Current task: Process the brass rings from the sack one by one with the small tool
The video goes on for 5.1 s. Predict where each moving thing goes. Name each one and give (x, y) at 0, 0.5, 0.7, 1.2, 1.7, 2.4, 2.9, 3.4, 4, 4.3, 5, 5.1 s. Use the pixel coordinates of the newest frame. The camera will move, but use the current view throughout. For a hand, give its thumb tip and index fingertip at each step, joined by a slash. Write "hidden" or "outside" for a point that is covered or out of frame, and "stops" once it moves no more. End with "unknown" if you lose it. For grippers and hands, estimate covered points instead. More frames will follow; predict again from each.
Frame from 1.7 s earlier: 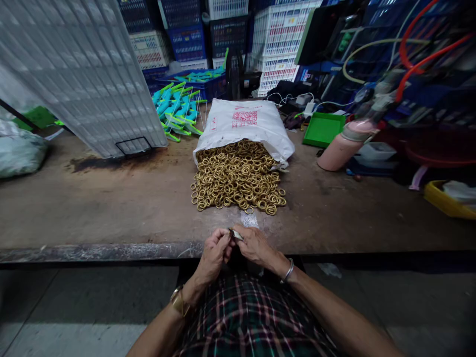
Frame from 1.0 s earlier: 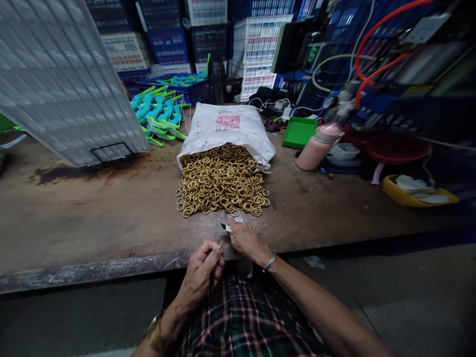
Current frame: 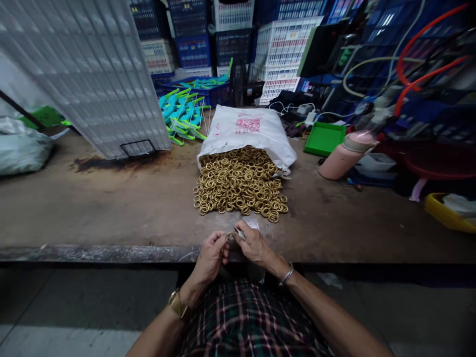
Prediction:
small white-handled knife: (239, 233) (236, 234) (237, 234) (232, 241) (241, 217) (241, 209) (232, 228) (233, 228) (232, 234) (227, 239) (236, 227) (239, 221)
bunch of brass rings: hidden hidden hidden hidden (222, 265) (216, 251) hidden hidden hidden hidden hidden (216, 257)
brass ring: hidden hidden hidden hidden hidden hidden (224, 230) (224, 237) (225, 236) (220, 239) (227, 239) (223, 240)
left hand: (227, 234)/(227, 239) (229, 238)/(229, 244) (228, 238)/(227, 246) (228, 238)/(227, 244) (229, 242)/(231, 251) (218, 235)/(218, 239) (223, 229)/(221, 233) (222, 235)/(224, 239) (220, 235)/(220, 242) (219, 234)/(221, 242) (224, 239)/(226, 248) (221, 237)/(224, 245)
right hand: (236, 235)/(233, 233) (229, 235)/(233, 242) (231, 233)/(231, 241) (238, 247)/(231, 244) (247, 222)/(242, 218) (242, 210)/(237, 208) (226, 230)/(226, 237) (225, 230)/(228, 239) (230, 236)/(227, 241) (230, 244)/(224, 245) (241, 232)/(236, 227) (241, 225)/(238, 221)

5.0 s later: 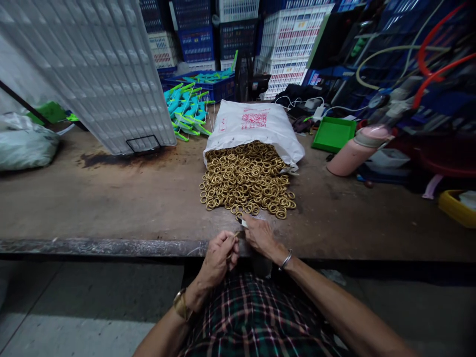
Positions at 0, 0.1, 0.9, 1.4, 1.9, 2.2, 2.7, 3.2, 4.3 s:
brass ring: hidden hidden (241, 217) (239, 220) (237, 222) (236, 224) (231, 220) (236, 225) (235, 229)
left hand: (234, 235)/(235, 243) (230, 232)/(232, 240) (225, 227)/(225, 234) (233, 223)/(230, 228) (237, 221)/(236, 223) (237, 221)/(235, 229) (233, 219)/(230, 223) (235, 221)/(233, 225) (232, 227)/(234, 234)
right hand: (248, 228)/(243, 223) (249, 220)/(245, 217) (246, 221)/(245, 215) (248, 223)/(246, 217) (237, 222)/(240, 227) (236, 221)/(240, 227) (240, 218)/(238, 222) (241, 224)/(238, 227) (236, 222)/(237, 229)

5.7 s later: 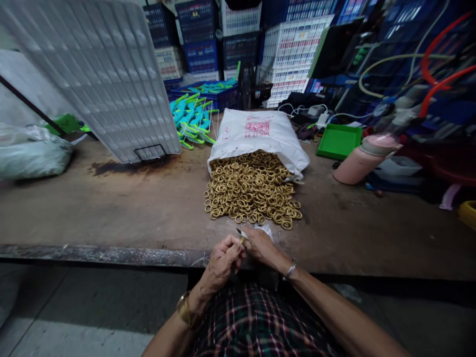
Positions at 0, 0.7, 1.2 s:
left hand: (239, 243)/(240, 251) (237, 234)/(237, 245) (243, 233)/(239, 243)

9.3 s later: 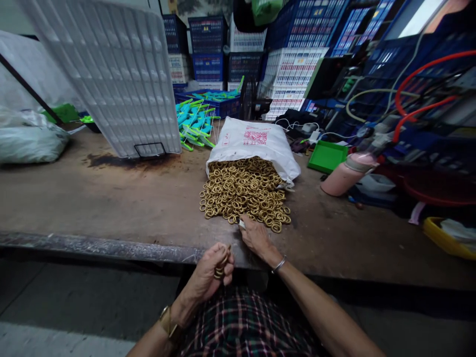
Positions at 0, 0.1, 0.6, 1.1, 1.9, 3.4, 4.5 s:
bunch of brass rings: (219, 270) (218, 266) (216, 260) (220, 253) hidden (219, 260) hidden
brass ring: hidden hidden hidden (235, 226) (232, 236) hidden hidden
left hand: (228, 248)/(229, 255) (225, 245)/(228, 253) (220, 244)/(222, 243) (224, 235)/(225, 237) (233, 237)/(234, 242) (224, 238)/(227, 249) (231, 234)/(231, 241)
right hand: (244, 227)/(241, 225) (240, 224)/(238, 221) (237, 222)/(235, 217) (238, 223)/(237, 224) (233, 230)/(235, 236) (242, 227)/(240, 220) (234, 231)/(234, 237)

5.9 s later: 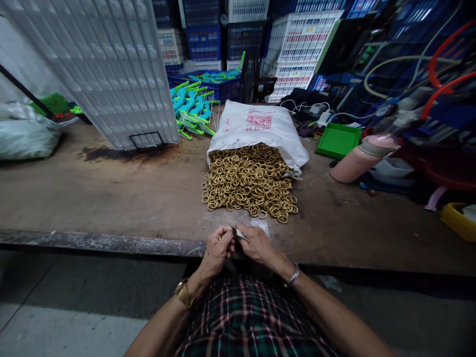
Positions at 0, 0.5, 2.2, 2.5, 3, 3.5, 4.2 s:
small white-handled knife: (239, 233) (246, 224) (246, 224) (244, 225) (247, 227) (238, 236) (258, 218)
left hand: (234, 230)/(234, 236) (240, 238)/(239, 245) (237, 233)/(237, 235) (236, 233)/(235, 238) (229, 231)/(228, 238) (232, 234)/(229, 243) (239, 264)/(237, 271)
right hand: (242, 236)/(239, 239) (252, 229)/(247, 227) (235, 227)/(239, 233) (236, 229)/(238, 236) (240, 228)/(237, 232) (244, 244)/(235, 241) (257, 219)/(257, 210)

